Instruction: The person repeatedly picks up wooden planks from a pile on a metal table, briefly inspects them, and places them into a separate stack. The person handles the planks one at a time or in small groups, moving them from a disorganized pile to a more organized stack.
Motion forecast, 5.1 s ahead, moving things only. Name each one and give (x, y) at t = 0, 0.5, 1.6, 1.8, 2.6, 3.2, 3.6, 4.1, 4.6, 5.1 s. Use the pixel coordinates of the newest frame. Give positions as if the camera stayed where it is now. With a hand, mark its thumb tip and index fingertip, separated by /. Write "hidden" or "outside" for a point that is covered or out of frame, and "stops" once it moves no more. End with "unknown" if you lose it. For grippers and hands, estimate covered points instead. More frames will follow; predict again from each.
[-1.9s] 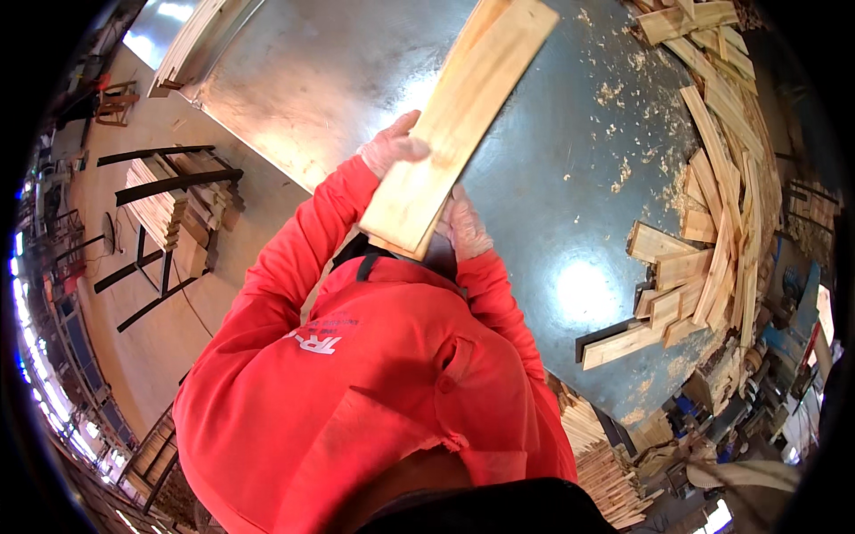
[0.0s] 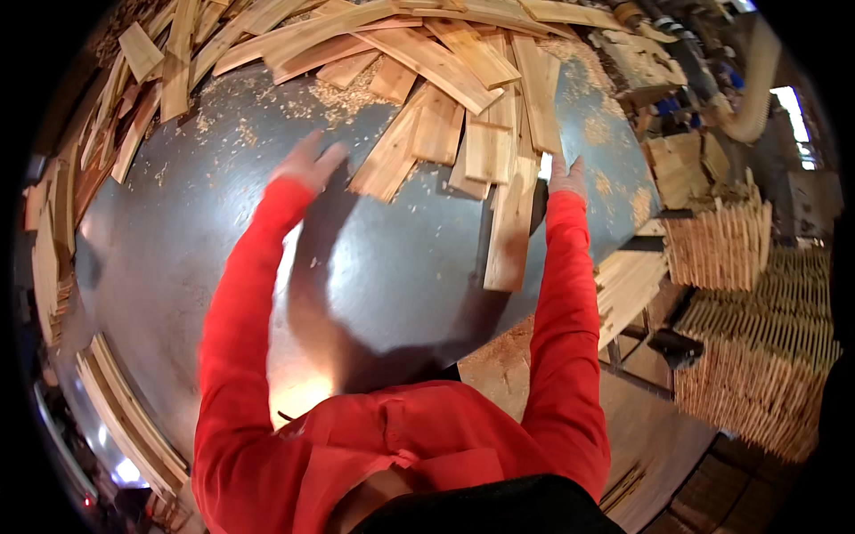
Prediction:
wide knotty wooden plank: hidden hidden hidden hidden (245, 313) (262, 336) (234, 343) (208, 374) (277, 372) (199, 390)
pale wooden plank: (537, 91) (532, 85) (549, 314) (424, 346) (271, 247) (294, 263) (248, 336) (210, 341) (213, 391) hidden
orange-toned wooden plank: hidden hidden hidden hidden (238, 258) (238, 258) (218, 249) (235, 366) (251, 409) (264, 387)
pale wooden plank: hidden hidden hidden hidden hidden (272, 288) (272, 288) (272, 288) (246, 305) (240, 357)
small bunch of wooden planks: hidden hidden (348, 162) (359, 189) (215, 195) stops
left hand: (338, 149)/(313, 131) (472, 126)/(439, 128) (472, 504)/(467, 521) (301, 377)/(298, 353) (262, 298)/(256, 311) (254, 331)/(263, 324) (258, 342)/(266, 327) (242, 355)/(252, 345) (222, 408)/(226, 397) (228, 371)/(236, 368)
right hand: (556, 156)/(581, 160) (524, 129)/(522, 123) (557, 468)/(551, 401) (501, 407)/(486, 322) (381, 290)/(383, 221) (364, 318)/(362, 259) (278, 330)/(262, 272) (325, 362)/(282, 317) (290, 292)/(293, 303) (266, 323)/(232, 288)

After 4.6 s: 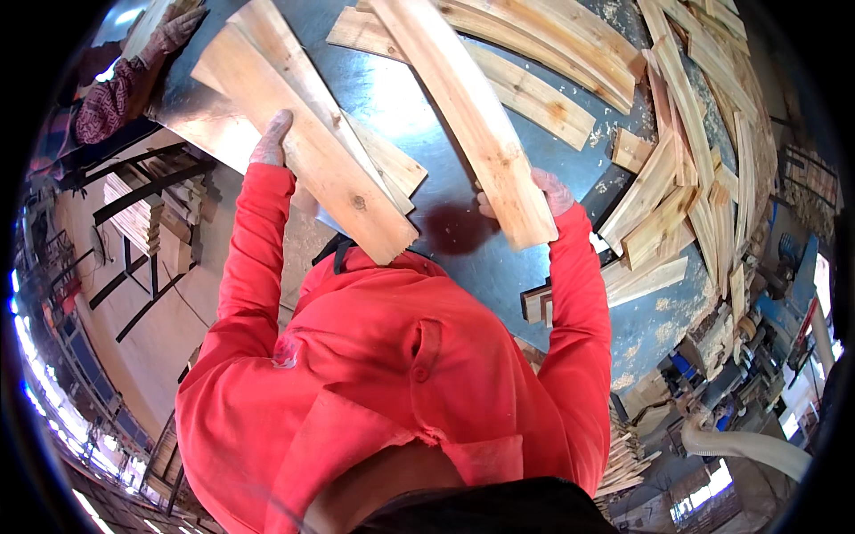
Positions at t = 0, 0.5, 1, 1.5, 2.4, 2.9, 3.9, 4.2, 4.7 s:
wide knotty wooden plank: (367, 154) (295, 77) hidden hidden hidden hidden hidden hidden hidden
orange-toned wooden plank: (307, 147) (358, 155) (291, 128) (251, 92) (222, 52) (202, 88) (240, 39) (237, 45) (214, 88)
pale wooden plank: (468, 113) (375, 111) (368, 87) (368, 87) hidden hidden hidden hidden hidden
wooden plank with small knots: (501, 80) (501, 80) (474, 143) (415, 75) (387, 97) (382, 50) (257, 35) (256, 43) (242, 55)
small bunch of wooden planks: (548, 37) (548, 37) (548, 37) (548, 37) (548, 37) (548, 37) (548, 37) outside (436, 42)
left hand: (286, 113)/(294, 108) (351, 106)/(347, 107) (296, 102)/(269, 84) (258, 77)/(225, 70) (238, 92)/(205, 64) (298, 91)/(277, 74) (245, 138)/(205, 98) (218, 137)/(191, 98) (429, 100)/(393, 57)
right hand: (529, 179)/(488, 163) (448, 136)/(467, 85) (514, 183)/(492, 170) (441, 76)/(391, 94) (424, 129)/(420, 126) (386, 65)/(389, 59) (236, 112)/(268, 97) outside (492, 82)/(534, 77)

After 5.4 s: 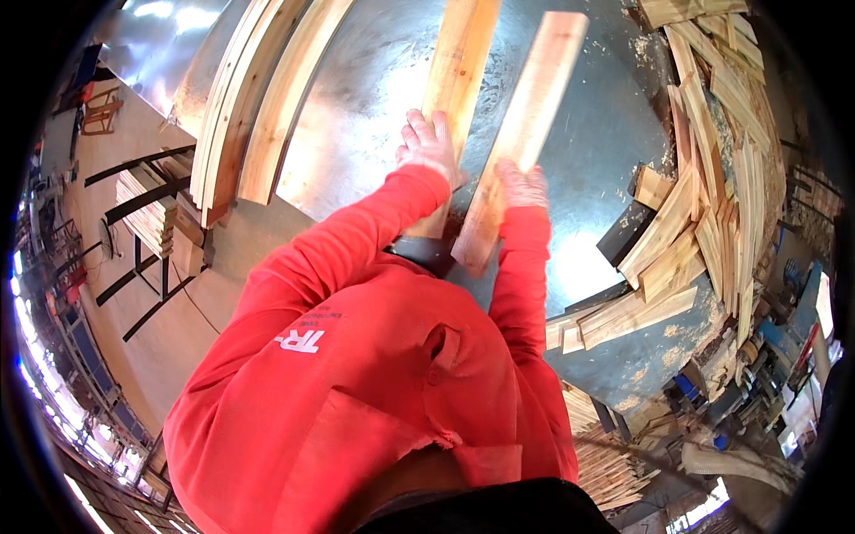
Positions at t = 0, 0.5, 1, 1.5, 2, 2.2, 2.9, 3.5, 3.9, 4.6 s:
orange-toned wooden plank: (240, 93) (240, 93) (240, 93) (252, 72) (242, 70) (253, 36) (253, 36) (253, 36) (253, 36) hidden
small bunch of wooden planks: (457, 93) (428, 102) (407, 95) (304, 70) (272, 72) (272, 72) hidden hidden hidden hidden
long knotty wooden plank: hidden hidden hidden hidden outside outside (605, 51) (541, 145) (544, 165) (486, 194)
light wooden plank: hidden hidden hidden hidden hidden hidden (704, 152) (605, 168) (605, 168) (576, 202)
pale yellowish wooden plank: hidden hidden hidden hidden hidden hidden hidden hidden (760, 201) (517, 200)
left hand: (451, 165)/(428, 110) (392, 128)/(393, 122) (351, 132)/(350, 120) (217, 117)/(203, 105) (206, 59)/(202, 44) (437, 12)/outside (533, 65)/(528, 65) (512, 216)/(509, 208) (539, 216)/(536, 205) (462, 194)/(491, 205)
right hand: (504, 160)/(512, 153) (373, 169)/(399, 132) (363, 161)/(412, 121) (269, 159)/(315, 117) (298, 149)/(305, 113) (672, 116)/(706, 111) (645, 190)/(674, 191) (745, 175)/(776, 181) (716, 230)/(737, 243) (548, 250)/(540, 235)

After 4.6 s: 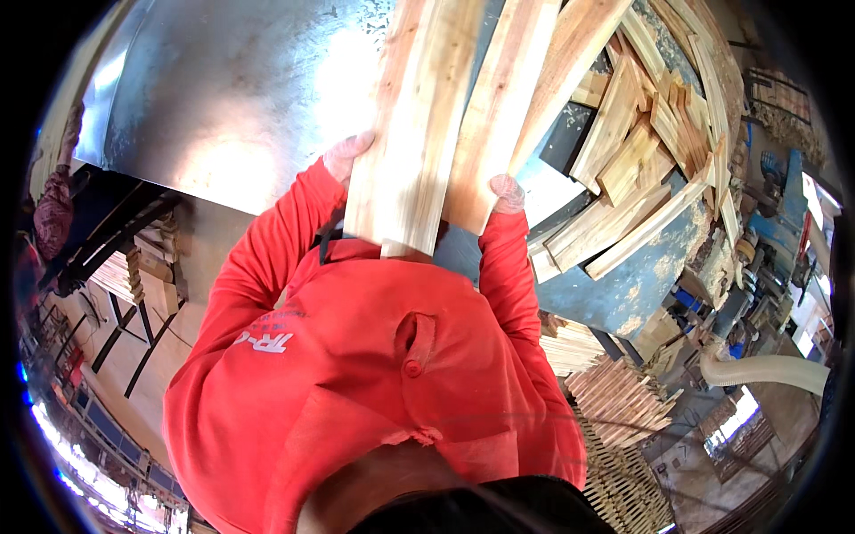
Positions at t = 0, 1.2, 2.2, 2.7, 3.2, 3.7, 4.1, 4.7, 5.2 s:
long knotty wooden plank: (394, 127) (364, 94) (218, 80) (210, 112) stops
light wooden plank: (501, 113) (407, 51) hidden hidden hidden hidden hidden hidden hidden
pale yellowish wooden plank: (434, 127) (370, 92) hidden hidden hidden hidden hidden hidden hidden
tan wooden plank: (630, 15) (630, 15) (630, 15) (630, 15) (522, 71) (453, 77) (543, 84) (353, 101) (318, 116)
long tan wooden plank: hidden hidden hidden outside (536, 24) (466, 89) (466, 89) (441, 71) (462, 117)
left hand: (372, 136)/(409, 141) (345, 106)/(357, 104) (208, 164)/(175, 135) (449, 88)/(430, 51) (522, 95)/(519, 90) (442, 99)/(433, 86) (419, 133)/(423, 107) (360, 129)/(359, 112) (329, 114)/(313, 94)
right hand: (488, 174)/(476, 162) (383, 161)/(391, 146) (578, 97)/(599, 80) outside/(646, 24) (532, 46)/(553, 55) (511, 152)/(529, 80) (541, 56)/(491, 39) (421, 133)/(472, 96) (462, 174)/(472, 138)

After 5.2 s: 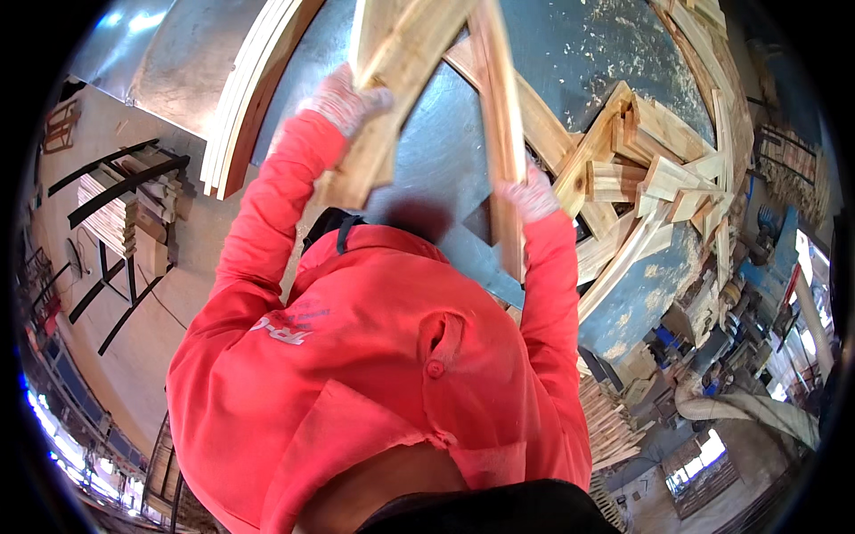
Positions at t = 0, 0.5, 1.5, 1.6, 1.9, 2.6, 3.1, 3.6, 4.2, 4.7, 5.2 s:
tan wooden plank: (387, 93) (368, 71) (355, 37) (355, 37) (355, 37) (355, 37) hidden hidden hidden hidden hidden
long tan wooden plank: (502, 127) (407, 69) hidden hidden hidden hidden hidden hidden hidden hidden hidden
reddish wooden plank: (541, 127) (541, 127) (466, 60) (462, 80) (433, 93) (295, 39) hidden hidden hidden hidden hidden
yellow plank with dark knots: (588, 154) (588, 154) (588, 154) (588, 154) (552, 150) (500, 160) (606, 349) (527, 398) (521, 387) (538, 383) hidden
left hand: (385, 97)/(369, 75) (354, 124)/(340, 102) (453, 135)/(460, 120) (465, 138)/(469, 125) (446, 116)/(429, 114) (273, 93)/(251, 52) (516, 179)/(536, 130) (588, 174)/(566, 137) (583, 156)/(568, 118) (584, 163)/(565, 129) (576, 230)/(550, 194)
right hand: (496, 179)/(508, 148) (356, 96)/(385, 77) (524, 96)/(619, 73) (547, 109)/(628, 107) (492, 171)/(554, 171) (480, 232)/(487, 220) (547, 364)/(556, 362) (505, 392)/(500, 396) (502, 384)/(496, 386) (520, 377)/(515, 381) (598, 341)/(621, 349)

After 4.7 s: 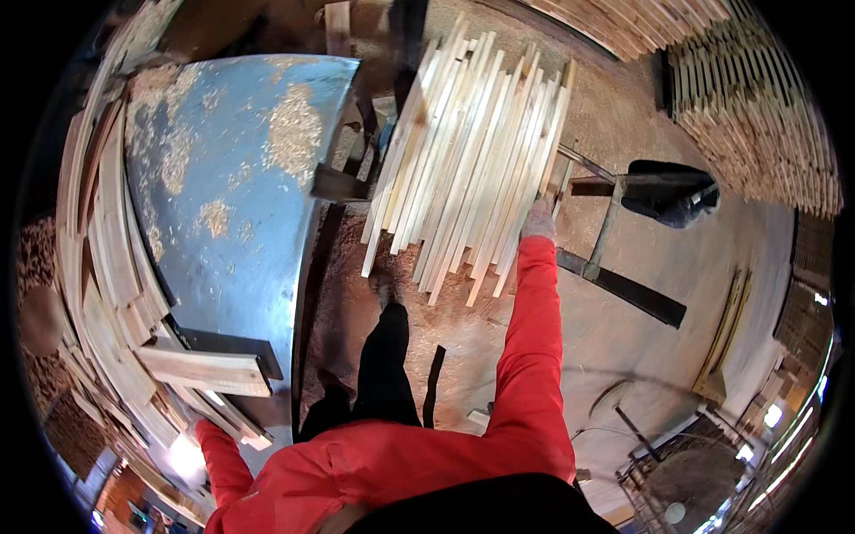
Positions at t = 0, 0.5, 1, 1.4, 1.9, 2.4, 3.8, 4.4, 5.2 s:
pinkish wooden plank: hidden (215, 398) (230, 472) (102, 369) (123, 396) (147, 408) (206, 460) (224, 487) (235, 483)
bunch of pale wooden planks: hidden (218, 340) (224, 379) (213, 347) (214, 392) (182, 413) (177, 448) stops
light wooden plank: hidden hidden hidden hidden hidden hidden hidden (197, 468) (217, 478)
left hand: (187, 383)/(188, 394) (211, 401)/(218, 407) (277, 531)/(279, 523) (122, 397)/(130, 375) (147, 418)/(154, 417) (151, 414)/(160, 399) (216, 468)/(218, 457) (233, 489)/(232, 472) (238, 481)/(240, 471)
right hand: (532, 202)/(549, 197) (265, 290)/(243, 208) (233, 420)/(233, 388) (153, 324)/(160, 289) (176, 375)/(177, 339) (161, 418)/(153, 383) (238, 478)/(221, 466) (245, 489)/(213, 470) (226, 478)/(201, 462)

